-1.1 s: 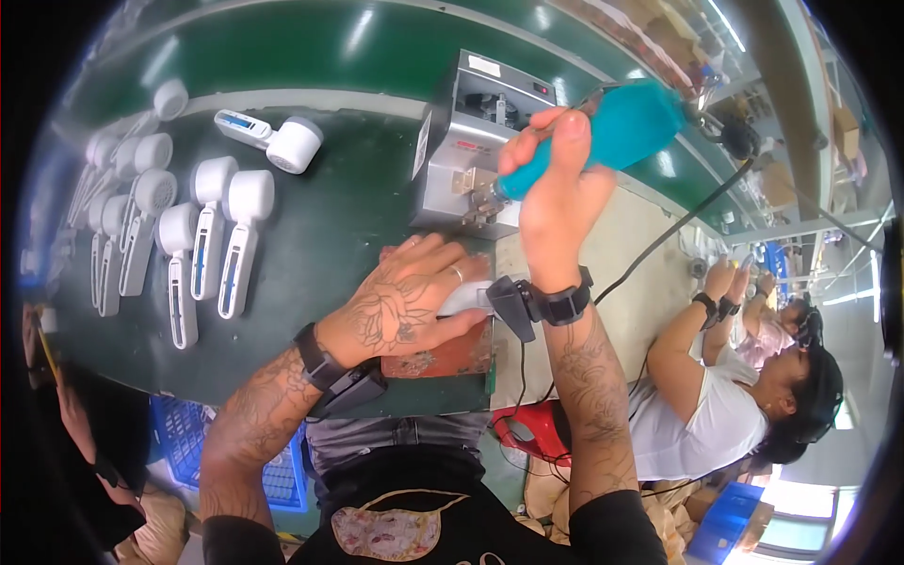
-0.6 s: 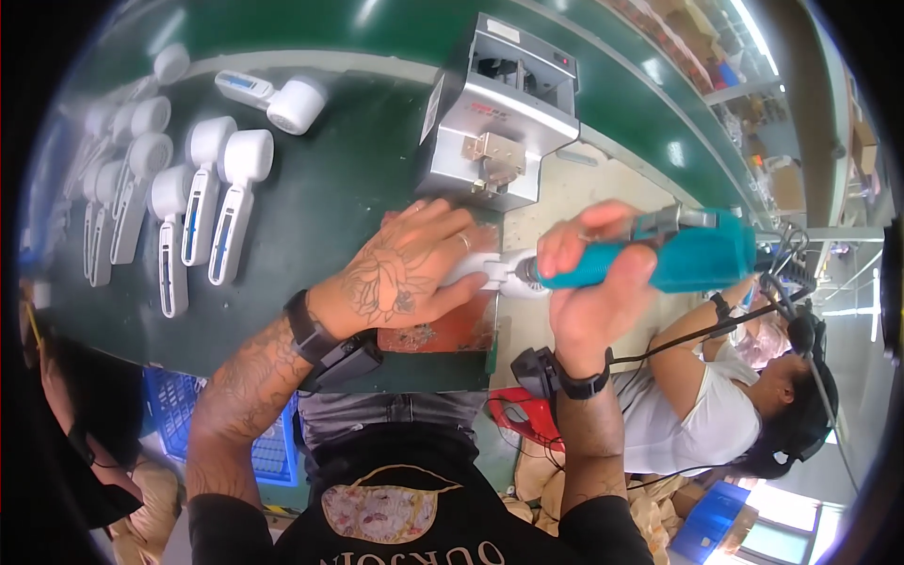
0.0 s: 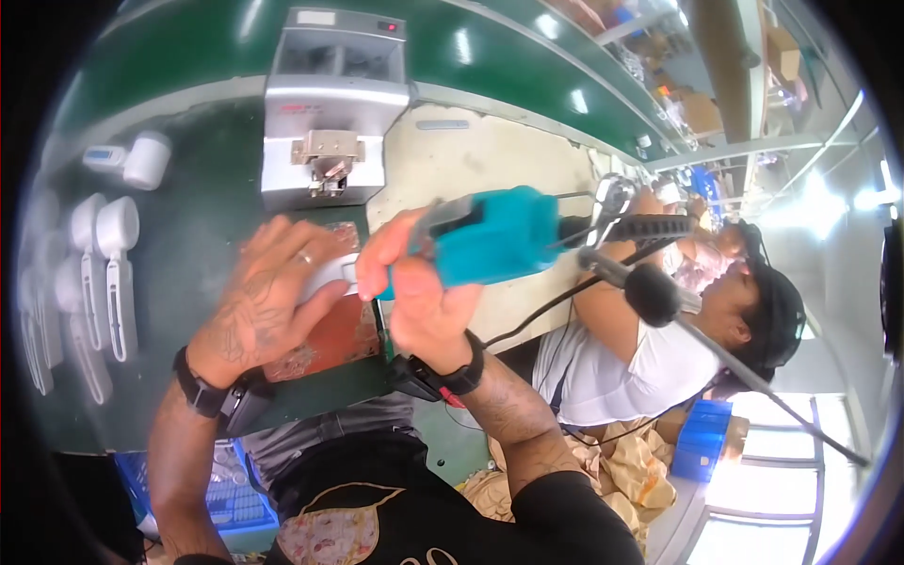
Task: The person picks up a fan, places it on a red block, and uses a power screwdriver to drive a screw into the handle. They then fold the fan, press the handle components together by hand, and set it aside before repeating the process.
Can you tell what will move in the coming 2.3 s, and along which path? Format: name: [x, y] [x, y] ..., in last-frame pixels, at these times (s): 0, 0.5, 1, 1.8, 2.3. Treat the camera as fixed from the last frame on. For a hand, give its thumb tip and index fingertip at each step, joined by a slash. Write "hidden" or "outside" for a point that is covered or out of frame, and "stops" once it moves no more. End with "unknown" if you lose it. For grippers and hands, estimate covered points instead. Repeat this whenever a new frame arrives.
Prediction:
teal power screwdriver: [477, 243] [505, 242] [537, 286] [458, 256] [470, 261]
white handheld folding fan: [336, 277] [347, 283] [338, 240] [132, 234] [127, 242]
left hand: [336, 293]/[352, 242] [338, 301]/[350, 261] [300, 284]/[299, 250] [142, 236]/[125, 178] [252, 215]/[251, 181]
right hand: [398, 265]/[392, 245] [457, 270]/[418, 233] [514, 281]/[487, 266] [429, 274]/[425, 241] [421, 291]/[429, 264]

